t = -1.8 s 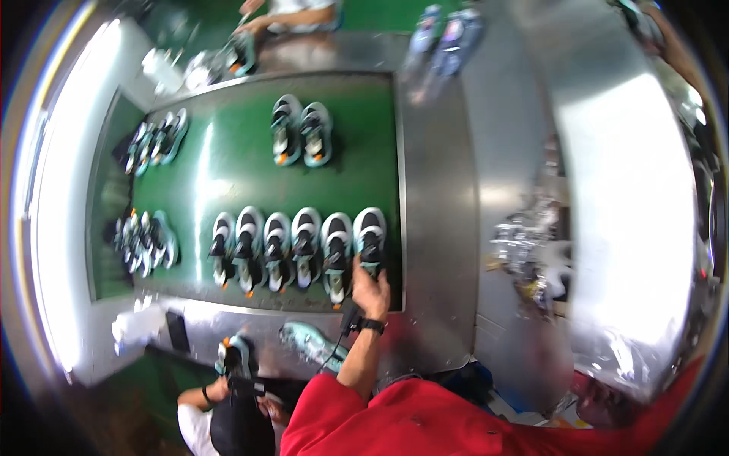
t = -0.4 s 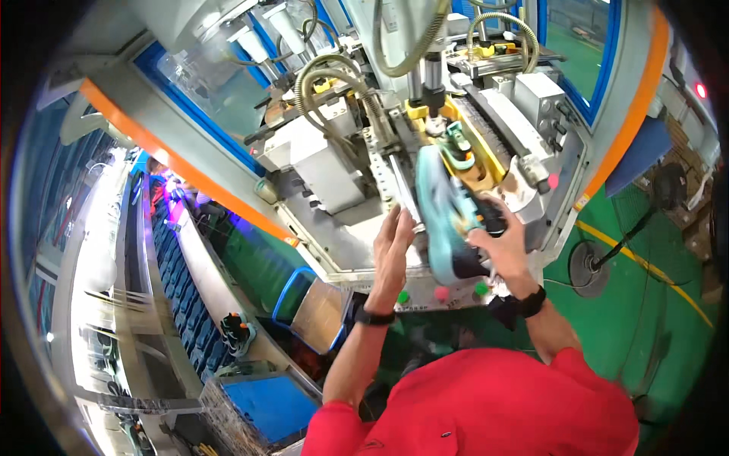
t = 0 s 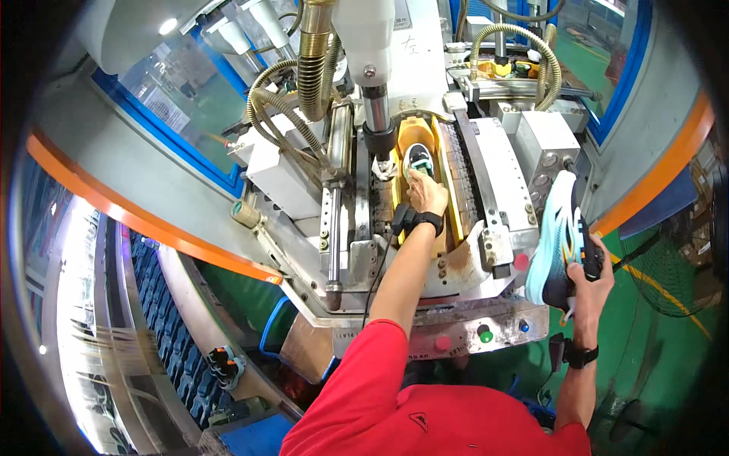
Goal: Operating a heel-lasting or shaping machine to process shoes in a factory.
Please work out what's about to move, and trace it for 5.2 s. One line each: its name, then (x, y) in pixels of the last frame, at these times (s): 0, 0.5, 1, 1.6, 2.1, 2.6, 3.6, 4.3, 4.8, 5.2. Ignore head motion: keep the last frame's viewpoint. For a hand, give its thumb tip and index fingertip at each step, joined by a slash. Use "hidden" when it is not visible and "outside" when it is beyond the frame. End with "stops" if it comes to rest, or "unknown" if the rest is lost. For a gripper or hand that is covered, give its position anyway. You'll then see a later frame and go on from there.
black and turquoise sneaker: (564, 243) (441, 167) (403, 178) (407, 193) hidden hidden hidden hidden hidden hidden
black and turquoise sneaker: (419, 169) (366, 263) (294, 415) outside outside hidden hidden hidden hidden hidden
black and turquoise sneaker: hidden hidden hidden hidden hidden outside outside (563, 245) (519, 160) (410, 174)
black and turquoise sneaker: hidden hidden hidden hidden hidden hidden hidden (472, 174) (418, 194) (283, 328)
left hand: (440, 186)/(409, 173) (373, 293)/(374, 277) (318, 431)/(308, 424) outside outside outside outside/(294, 446) (475, 186)/(445, 181) (423, 197)/(421, 196) (298, 370)/(289, 348)
right hand: (576, 265)/(590, 238) (435, 151)/(455, 136) (397, 200)/(396, 180) (362, 322)/(358, 319) outside unknown

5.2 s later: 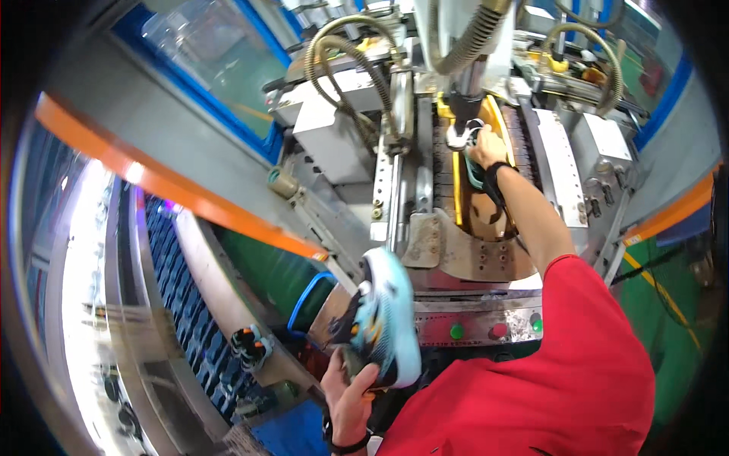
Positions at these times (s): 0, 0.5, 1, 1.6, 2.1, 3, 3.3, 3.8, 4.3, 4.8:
black and turquoise sneaker: (379, 321) (380, 414) outside outside outside stops
black and turquoise sneaker: outside outside outside outside hidden (296, 440) (512, 297) (622, 237) (538, 150) (481, 154)
black and turquoise sneaker: hidden hidden hidden hidden hidden hidden (622, 226) (508, 146) (501, 214) (359, 408)
left hand: (378, 364)/(362, 337) (387, 427)/(384, 419) outside outside outside outside/(302, 437) (501, 344)/(493, 312) (514, 157)/(486, 151) (473, 225)/(472, 220) (369, 424)/(365, 420)
right hand: (478, 140)/(489, 131) (443, 313)/(438, 310) (334, 334)/(329, 330) unknown

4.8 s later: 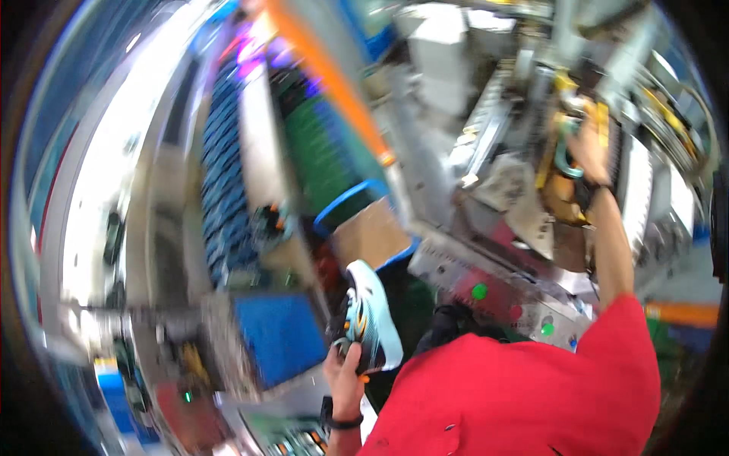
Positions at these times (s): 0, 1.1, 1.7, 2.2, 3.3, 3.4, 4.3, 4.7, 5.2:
black and turquoise sneaker: (367, 319) (329, 414) (271, 430) stops
black and turquoise sneaker: hidden hidden (140, 389) (132, 405) (571, 278) (598, 277) (613, 160) (577, 148) (576, 154)
black and turquoise sneaker: hidden hidden hidden hidden (649, 222) (649, 222) (579, 206) (388, 292) (354, 380)
left hand: (359, 345)/(356, 339) (345, 404)/(345, 411) (275, 422)/(281, 429) (280, 421)/(280, 416) (544, 308)/(536, 258) (571, 282)/(562, 241) (538, 217)/(541, 211) (360, 329)/(360, 310) (361, 384)/(362, 374)
right hand: (571, 135)/(586, 122) (139, 340)/(127, 339) (139, 383)/(129, 378) (117, 394)/(114, 389) (573, 316)/(598, 281) (604, 308)/(623, 280) (625, 145)/(636, 146) (579, 135)/(589, 131) (466, 254)/(465, 250)

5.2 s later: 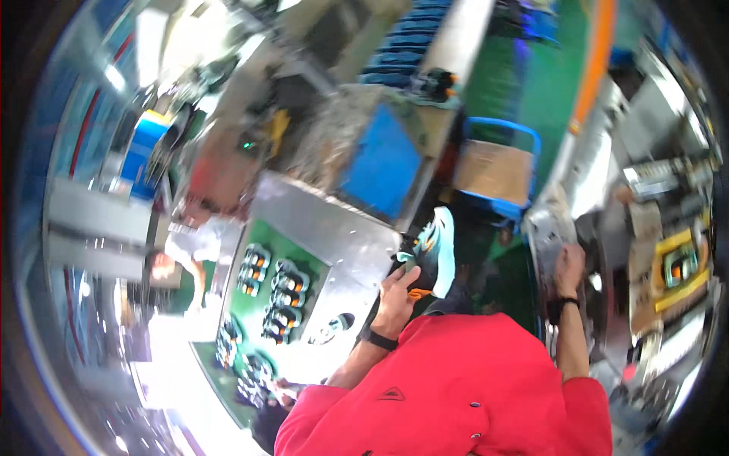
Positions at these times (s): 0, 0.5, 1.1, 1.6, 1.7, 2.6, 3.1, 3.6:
black and turquoise sneaker: (431, 255) (319, 265) (301, 258) (303, 268) stops
black and turquoise sneaker: hidden (213, 77) (243, 39) (182, 86) (184, 97) (639, 375) (619, 432) (696, 312)
left hand: (416, 268)/(421, 262) (323, 270)/(323, 271) (316, 261)/(306, 272) (309, 250)/(304, 251) (303, 226)/(320, 220) (623, 363)/(645, 320) (673, 307)/(676, 278) (655, 267)/(654, 270)
right hand: (565, 252)/(566, 249) (466, 81)/(465, 73) (255, 24)/(263, 13) (229, 63)/(191, 50) (238, 69)/(192, 48) (622, 378)/(643, 374) (615, 446)/(619, 453) unknown

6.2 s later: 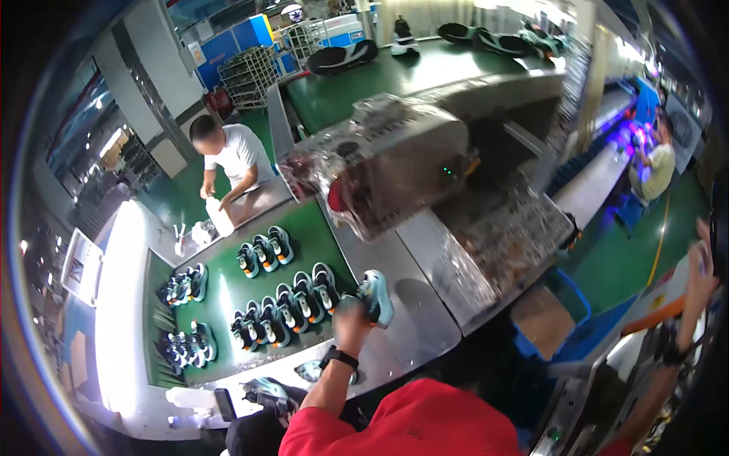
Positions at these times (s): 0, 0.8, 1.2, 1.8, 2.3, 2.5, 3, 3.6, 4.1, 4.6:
black and turquoise sneaker: (370, 300) (289, 236) (281, 240) stops
black and turquoise sneaker: hidden hidden hidden (629, 443) (629, 443) (629, 443) (628, 438) (609, 372) (524, 383) (370, 323)
black and turquoise sneaker: (342, 56) (322, 64) (336, 59) (587, 253) hidden hidden hidden (629, 442) (638, 441) (638, 441)
left hand: (360, 306)/(363, 307) (301, 251)/(283, 247) (325, 263)/(319, 261) (498, 245)/(564, 266) (613, 453)/(627, 429) (624, 451)/(623, 442) (623, 443)/(626, 436) (596, 380)/(597, 367) (509, 396)/(508, 392) (368, 326)/(363, 328)
right hand: (683, 217)/(693, 193) (336, 61)/(330, 47) (365, 48)/(366, 34) (621, 172)/(614, 150) unknown

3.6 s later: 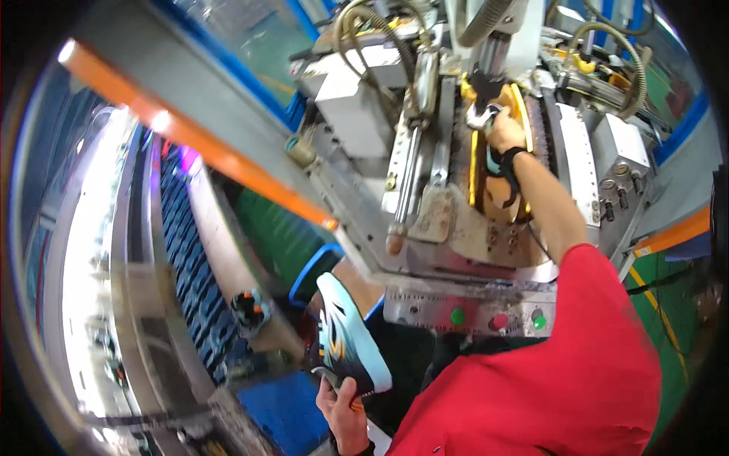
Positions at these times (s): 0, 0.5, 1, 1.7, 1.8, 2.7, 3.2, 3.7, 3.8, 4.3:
black and turquoise sneaker: (349, 339) (370, 416) outside outside outside hidden hidden hidden hidden hidden
black and turquoise sneaker: hidden hidden hidden hidden hidden hidden (621, 195) (512, 131) (507, 129) (462, 242)
black and turquoise sneaker: (498, 139) (495, 187) (495, 187) hidden hidden hidden hidden hidden hidden hidden
black and turquoise sneaker: hidden hidden (135, 421) (135, 421) (137, 418) outside (555, 306) (632, 258) (636, 251) (517, 143)
left hand: (350, 380)/(342, 362) (382, 429)/(382, 422) outside outside outside outside/(314, 445) (534, 320)/(510, 274) (524, 148)/(497, 138) (515, 148)/(492, 136) (431, 288)/(426, 266)
right hand: (494, 132)/(507, 111) (437, 293)/(432, 289) (230, 341)/(221, 336) unknown

